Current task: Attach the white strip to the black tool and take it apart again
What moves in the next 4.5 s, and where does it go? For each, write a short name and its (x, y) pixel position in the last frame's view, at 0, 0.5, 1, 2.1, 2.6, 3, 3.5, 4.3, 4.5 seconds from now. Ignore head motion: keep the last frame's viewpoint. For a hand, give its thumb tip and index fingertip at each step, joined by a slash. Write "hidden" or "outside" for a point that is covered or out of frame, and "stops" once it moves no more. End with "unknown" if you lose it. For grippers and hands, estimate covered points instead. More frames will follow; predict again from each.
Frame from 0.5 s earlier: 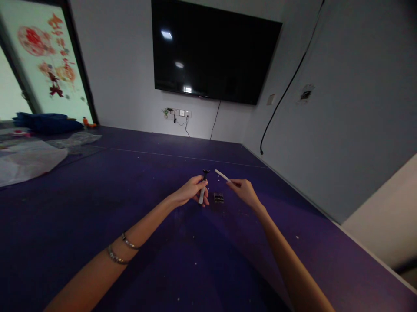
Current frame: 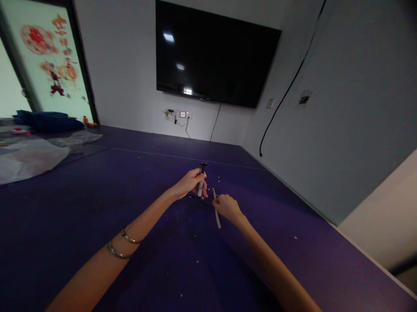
black and silver razor handle: (201, 181) (203, 184) (204, 188) (205, 192) stops
small dark razor cartridge: hidden hidden (219, 196) (219, 190) (219, 191) (218, 187) (213, 179) stops
left hand: (207, 176)/(207, 178) (209, 179)/(208, 181) (210, 182)/(209, 184) (211, 186)/(210, 188) (211, 187)/(210, 190) (212, 187)/(210, 188) (217, 196)/(209, 193) stops
right hand: (216, 200)/(217, 205) (213, 204)/(215, 207) (222, 196)/(220, 197) (222, 192)/(220, 192) (221, 195)/(219, 192) (221, 191)/(219, 187) (218, 181)/(215, 176) stops

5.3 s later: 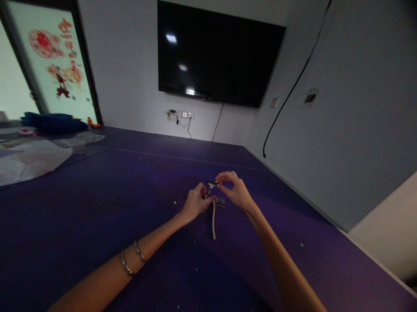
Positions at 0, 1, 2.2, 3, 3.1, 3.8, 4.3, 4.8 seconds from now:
black and silver razor handle: (207, 195) (208, 197) (204, 190) (206, 211) (205, 211) (206, 215) stops
small dark razor cartridge: (212, 182) (212, 183) (204, 172) (207, 197) stops
small dark razor cartridge: hidden hidden hidden (192, 198) (192, 198) (192, 198) (192, 197) (209, 193)
left hand: (216, 196)/(207, 195) (216, 198)/(210, 205) (208, 182)/(210, 184) (188, 191)/(190, 191) (188, 194)/(191, 192) (188, 197)/(191, 198) (188, 197)/(190, 197) (205, 197)/(208, 196)
right hand: (220, 185)/(216, 180) (220, 187)/(217, 183) (211, 192)/(209, 195) (206, 209)/(210, 213) (206, 210)/(210, 213) (217, 199)/(219, 204) (225, 193)/(224, 194) (215, 195)/(213, 195)

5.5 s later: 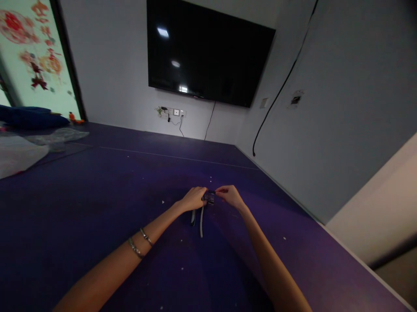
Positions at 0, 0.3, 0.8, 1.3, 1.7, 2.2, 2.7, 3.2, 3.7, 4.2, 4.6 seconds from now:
black and silver razor handle: (194, 215) (194, 215) (194, 215) (194, 215) (194, 215) (194, 215) (194, 215) (194, 215) (191, 212) (201, 204) (228, 206)
small dark razor cartridge: (195, 198) (195, 198) (195, 198) (195, 198) (195, 198) (195, 198) (195, 198) (195, 198) (194, 196) (206, 186) (228, 187)
left hand: (205, 202)/(208, 193) (207, 204)/(210, 193) (209, 205)/(211, 194) (209, 206)/(211, 195) (209, 206)/(211, 195) (209, 205)/(212, 197) (205, 194)/(203, 194) (199, 215)/(194, 213) (196, 212)/(192, 214) (204, 205)/(200, 208) (213, 211)/(206, 215)
right hand: (217, 192)/(214, 192) (219, 194)/(216, 194) (216, 199)/(212, 198) (216, 199)/(212, 199) (216, 201)/(211, 200) (222, 197)/(219, 192) (222, 198)/(219, 194) (223, 199)/(219, 194) (224, 198)/(219, 194) (209, 196)/(208, 194) (226, 199)/(225, 196)

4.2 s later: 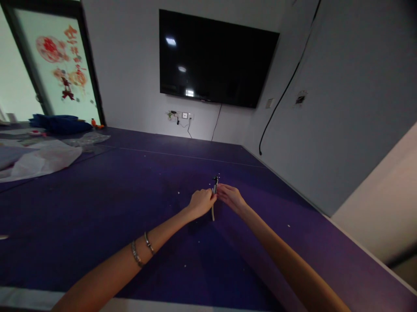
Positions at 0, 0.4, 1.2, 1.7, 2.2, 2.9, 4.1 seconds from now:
black and silver razor handle: (214, 189) (236, 194) (267, 206) stops
long white strip: (213, 210) (213, 210) (213, 203) (227, 198) (253, 196) (279, 210) (280, 212)
small razor cartridge tray: (221, 194) (221, 194) (221, 194) (221, 194) (221, 194) (221, 195) (232, 199)
small dark razor cartridge: (216, 179) (236, 181) (259, 197) stops
left hand: (215, 195)/(212, 198) (224, 200)/(217, 204) (214, 205)/(212, 206) (225, 201)/(222, 203) (234, 203)/(228, 203) (222, 200)/(221, 193) (230, 203)/(232, 193)
right hand: (219, 187)/(218, 186) (235, 191)/(233, 189) (266, 205)/(265, 207) (237, 190)/(236, 190) (252, 189)/(251, 191) (274, 204)/(274, 207) (251, 206)/(247, 188)

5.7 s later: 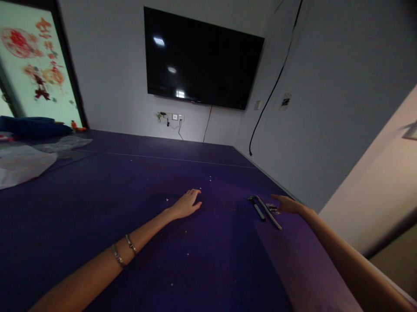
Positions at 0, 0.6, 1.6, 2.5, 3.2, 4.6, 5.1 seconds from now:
black and silver razor handle: (258, 210) (258, 210) (258, 210) (257, 208) (254, 203) (194, 197) (188, 199)
small dark razor cartridge: (251, 198) (251, 198) (251, 198) (251, 199) (248, 193) (192, 190) (189, 188)
left hand: (201, 203)/(202, 195) (160, 197)/(160, 192) (156, 200)/(157, 194) (156, 199)/(156, 194) (156, 199)/(157, 193) (196, 197)/(195, 202) (190, 197)/(187, 199)
right hand: (278, 206)/(268, 196) (226, 206)/(224, 198) (225, 208)/(223, 201) (261, 213)/(259, 212) (255, 207)/(254, 209) (196, 203)/(196, 203) (258, 209)/(255, 212)

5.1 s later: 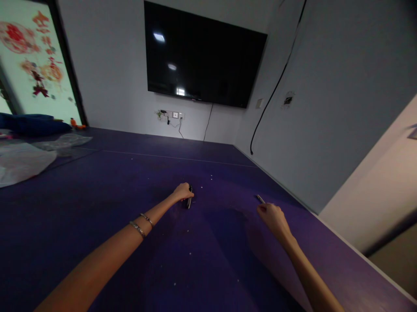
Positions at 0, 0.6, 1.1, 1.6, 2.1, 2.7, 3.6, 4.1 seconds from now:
long white strip: (263, 201) (270, 211) (234, 202) (203, 199) stops
small razor cartridge tray: (274, 208) (274, 208) (274, 208) (274, 208) (274, 208) (274, 208) (274, 208) (248, 198)
right hand: (260, 208)/(257, 212) (273, 217)/(279, 223) (235, 208)/(237, 214) (203, 204)/(205, 207) (205, 202)/(211, 207) (276, 209)/(276, 202) (279, 213)/(271, 207) (252, 203)/(245, 193)

